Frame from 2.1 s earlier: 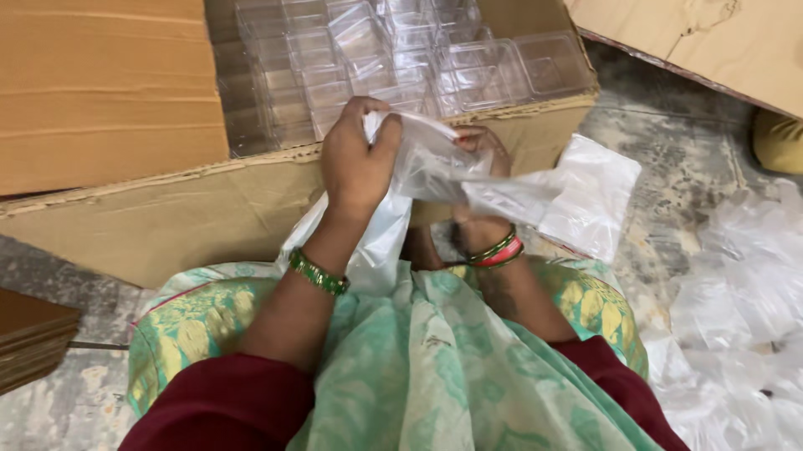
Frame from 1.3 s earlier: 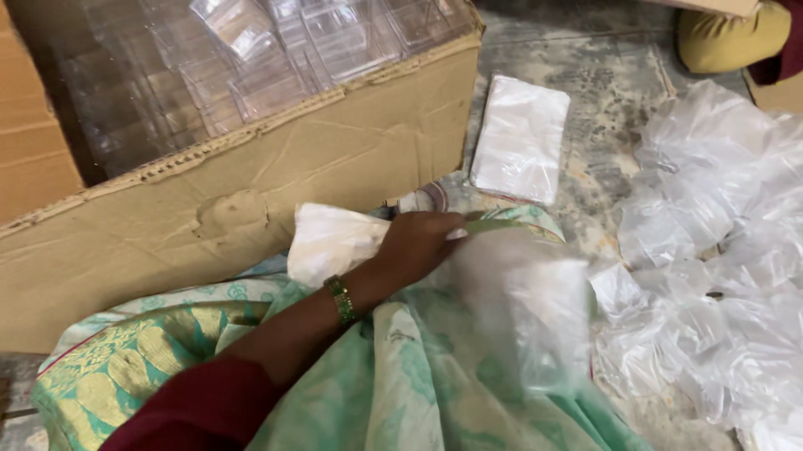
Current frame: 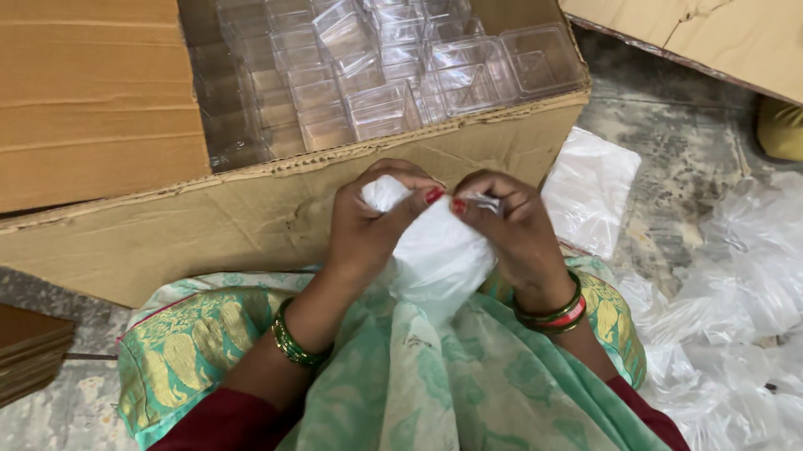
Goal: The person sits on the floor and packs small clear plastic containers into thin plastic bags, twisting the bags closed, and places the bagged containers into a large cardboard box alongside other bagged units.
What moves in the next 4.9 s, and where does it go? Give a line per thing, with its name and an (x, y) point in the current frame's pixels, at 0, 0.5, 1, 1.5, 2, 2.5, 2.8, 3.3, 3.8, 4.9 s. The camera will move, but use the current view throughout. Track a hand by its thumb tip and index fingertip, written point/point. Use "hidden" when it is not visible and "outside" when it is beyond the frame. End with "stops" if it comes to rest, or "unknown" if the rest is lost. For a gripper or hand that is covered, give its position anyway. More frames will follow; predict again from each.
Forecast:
bundle of white plastic bags: (434, 244) (442, 245) (439, 284) (428, 162) (415, 187) (361, 204) (397, 243) (481, 178) (497, 213) (501, 161)
thin clear plastic bag: hidden (469, 225) (509, 258) (495, 121) (500, 146) (487, 200) (506, 356) (690, 310) (710, 321) hidden
small clear plastic container: (472, 73) (472, 73) (472, 73) (475, 26) (492, 86) (478, 191) (502, 342) hidden hidden hidden
thin clear plastic bag: hidden hidden hidden hidden hidden hidden hidden hidden (552, 190) (598, 95)
left hand: (429, 196)/(427, 188) (437, 209)/(432, 203) (442, 209)/(440, 221) (437, 50)/(419, 70) (438, 79)/(427, 62) (442, 111)/(430, 114) (548, 259)/(540, 252) (459, 47)/(495, 64) (503, 133)/(508, 119) (540, 30)/(548, 20)
right hand: (457, 205)/(459, 195) (486, 206)/(491, 204) (536, 242)/(523, 248) (478, 40)/(488, 35) (522, 63)/(531, 52) (504, 145)/(500, 137) (517, 347)/(502, 337) (683, 315)/(702, 314) (550, 160)/(557, 160) (630, 2)/(627, 2)

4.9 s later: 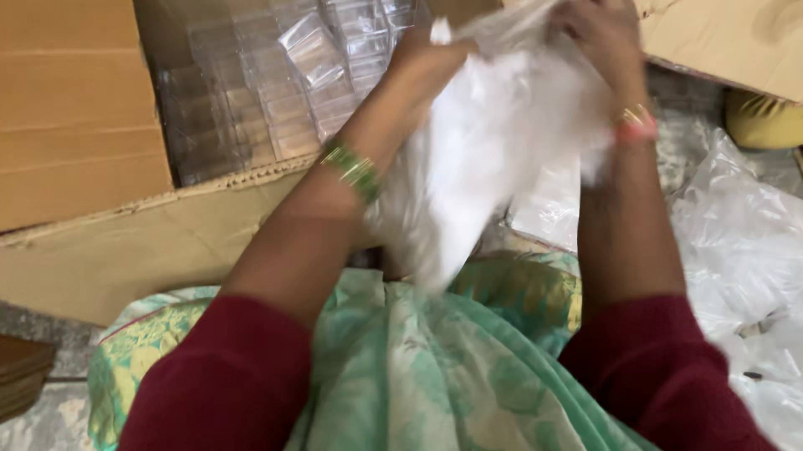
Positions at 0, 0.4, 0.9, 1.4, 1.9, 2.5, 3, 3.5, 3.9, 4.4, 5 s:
bundle of white plastic bags: (458, 163) (451, 166) (425, 190) (401, 215) (389, 268) (425, 217) (385, 216) (397, 271) (397, 249) (331, 189) (347, 182)
thin clear plastic bag: (533, 94) (495, 70) (483, 103) (485, 159) (536, 364) (686, 310) (640, 316) hidden hidden hidden hidden
small clear plastic container: hidden hidden (489, 95) (481, 134) (535, 351) hidden hidden hidden hidden hidden hidden
thin clear plastic bag: hidden hidden hidden hidden hidden hidden hidden (454, 229) (459, 212) (361, 152) (416, 67)
small clear plastic container: hidden hidden hidden hidden hidden hidden hidden hidden hidden (375, 71) (390, 76)
left hand: (481, 35)/(489, 26) (454, 25)/(448, 22) (431, 42)/(447, 47) (420, 86)/(427, 84) (535, 268)/(527, 265) (366, 105)/(417, 106) (333, 122)/(363, 103) (414, 209)/(411, 200) (393, 151)/(402, 156) (348, 115)/(336, 117) (323, 39)/(324, 76)
right hand: (569, 5)/(567, 5) (518, 10)/(520, 6) (522, 57)/(515, 36) (498, 87)/(483, 86) (553, 293)/(522, 281) (698, 262)/(765, 279) (346, 276)/(410, 172) (500, 179)/(489, 194) (503, 157)/(490, 174) (358, 79)/(362, 74) (411, 56)/(407, 29)

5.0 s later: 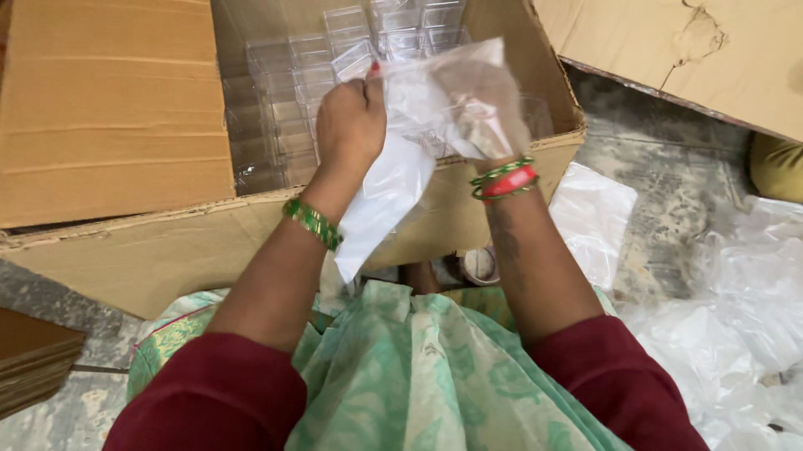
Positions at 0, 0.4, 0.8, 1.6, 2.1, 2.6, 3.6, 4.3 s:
bundle of white plastic bags: (383, 200) (393, 242) (381, 261) (435, 327) (439, 329) (425, 334) (368, 330) (363, 327)
thin clear plastic bag: (458, 100) (494, 160) (459, 213) (525, 384) (583, 269) (511, 280) (459, 289) (454, 293)
small clear plastic container: (433, 106) (446, 153) (453, 210) (527, 392) (552, 252) (491, 259) (443, 273) (458, 293)
left hand: (378, 69)/(371, 102) (394, 134)/(389, 145) (404, 159)/(402, 161) (522, 281)/(507, 274) (521, 280)/(514, 242) (498, 319)/(491, 214) (457, 303)/(421, 257) (441, 253)/(426, 262)
right hand: (455, 90)/(453, 66) (525, 176)/(521, 120) (473, 189)/(456, 190) (562, 381)/(493, 332) (540, 280)/(604, 255) (543, 326)/(579, 280) (535, 318)/(530, 319) (469, 332)/(476, 292)

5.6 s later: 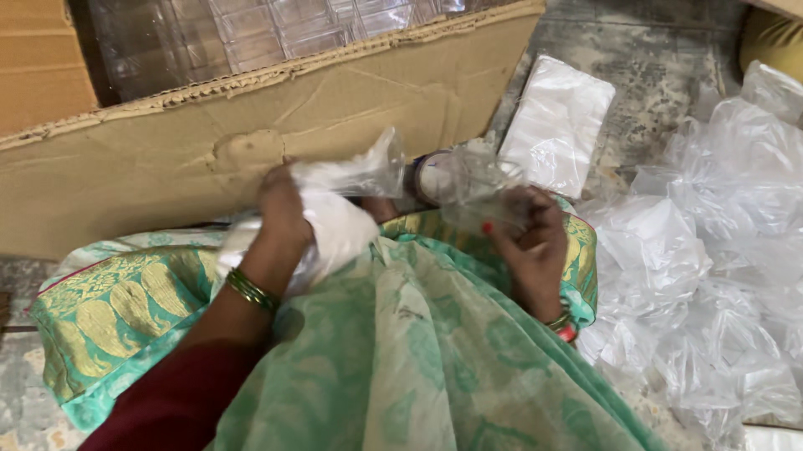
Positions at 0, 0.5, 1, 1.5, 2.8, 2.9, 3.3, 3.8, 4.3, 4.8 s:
bundle of white plastic bags: (320, 234) (298, 232) (303, 233) (299, 236) (304, 233) (303, 232) (305, 231) (315, 230) (324, 230) (320, 238)
small clear plastic container: (483, 194) (420, 209) (432, 220) (426, 220) (430, 211) (430, 211) (430, 211) (432, 213) (445, 223) (446, 214)
left hand: (311, 170)/(313, 160) (435, 255)/(423, 160) (440, 260)/(428, 178) (433, 260)/(418, 177) (433, 258)/(423, 174) (432, 257)/(422, 173) (438, 258)/(424, 172) (439, 270)/(427, 173) (446, 285)/(442, 178) (445, 259)/(438, 177)
right hand: (486, 230)/(518, 190) (434, 265)/(454, 192) (450, 263)/(463, 191) (453, 273)/(462, 240) (438, 253)/(462, 153) (440, 258)/(456, 158) (448, 257)/(458, 160) (440, 269)/(459, 168) (456, 281)/(478, 179) (467, 249)/(471, 162)

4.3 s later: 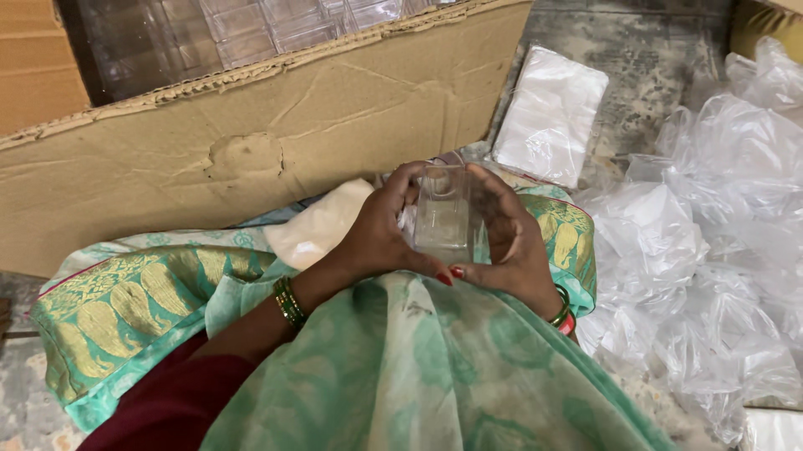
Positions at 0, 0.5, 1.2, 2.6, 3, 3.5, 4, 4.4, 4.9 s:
bundle of white plastic bags: (322, 225) (319, 234) (313, 225) (319, 228) (317, 228) (316, 228) (316, 229) (315, 229) (336, 236)
small clear plastic container: (443, 215) (444, 206) (442, 205) (442, 206) (442, 207) (443, 206) (441, 207) (439, 203) (435, 201)
left hand: (445, 276)/(438, 170) (444, 251)/(434, 170) (449, 258)/(435, 170) (446, 265)/(435, 167) (444, 268)/(439, 168) (450, 268)/(438, 167) (445, 267)/(438, 167) (448, 264)/(431, 166) (435, 198)/(429, 162)
right hand: (456, 272)/(474, 170) (465, 239)/(467, 154) (461, 255)/(466, 158) (456, 261)/(467, 154) (459, 262)/(463, 154) (460, 259)/(476, 152) (455, 259)/(463, 154) (455, 258)/(464, 153) (451, 197)/(449, 143)

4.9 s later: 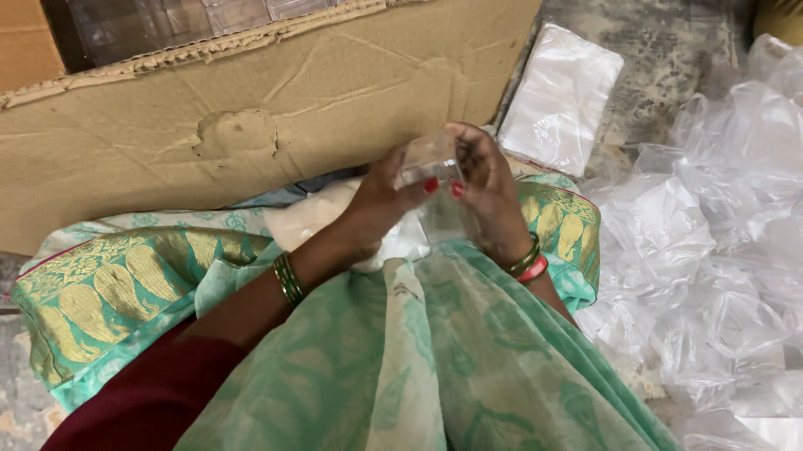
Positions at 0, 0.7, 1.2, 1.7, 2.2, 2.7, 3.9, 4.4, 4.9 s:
bundle of white plastic bags: (333, 220) (345, 226) (346, 228) (332, 219) (331, 220) (337, 222) (301, 212) (308, 201) (305, 199)
small clear plastic container: (437, 188) (429, 188) (424, 189) (428, 179) (425, 184) (423, 186) (377, 212) (386, 205) (383, 203)
small clear plastic lid: hidden hidden hidden hidden hidden hidden (655, 67) (630, 114) (630, 89)
left hand: (436, 184)/(432, 146) (407, 147)/(411, 121) (390, 129)/(441, 152) (419, 184)/(414, 140) (415, 188)/(413, 142) (413, 195)/(410, 142) (372, 224)/(388, 179) (385, 222)/(398, 179) (378, 218)/(395, 178)
right hand: (453, 184)/(453, 126) (456, 147)/(449, 115) (428, 210)/(432, 136) (488, 155)/(461, 122) (451, 178)/(444, 136) (457, 180)/(452, 134) (652, 87)/(655, 96) (640, 122)/(630, 124) (603, 93)/(625, 91)

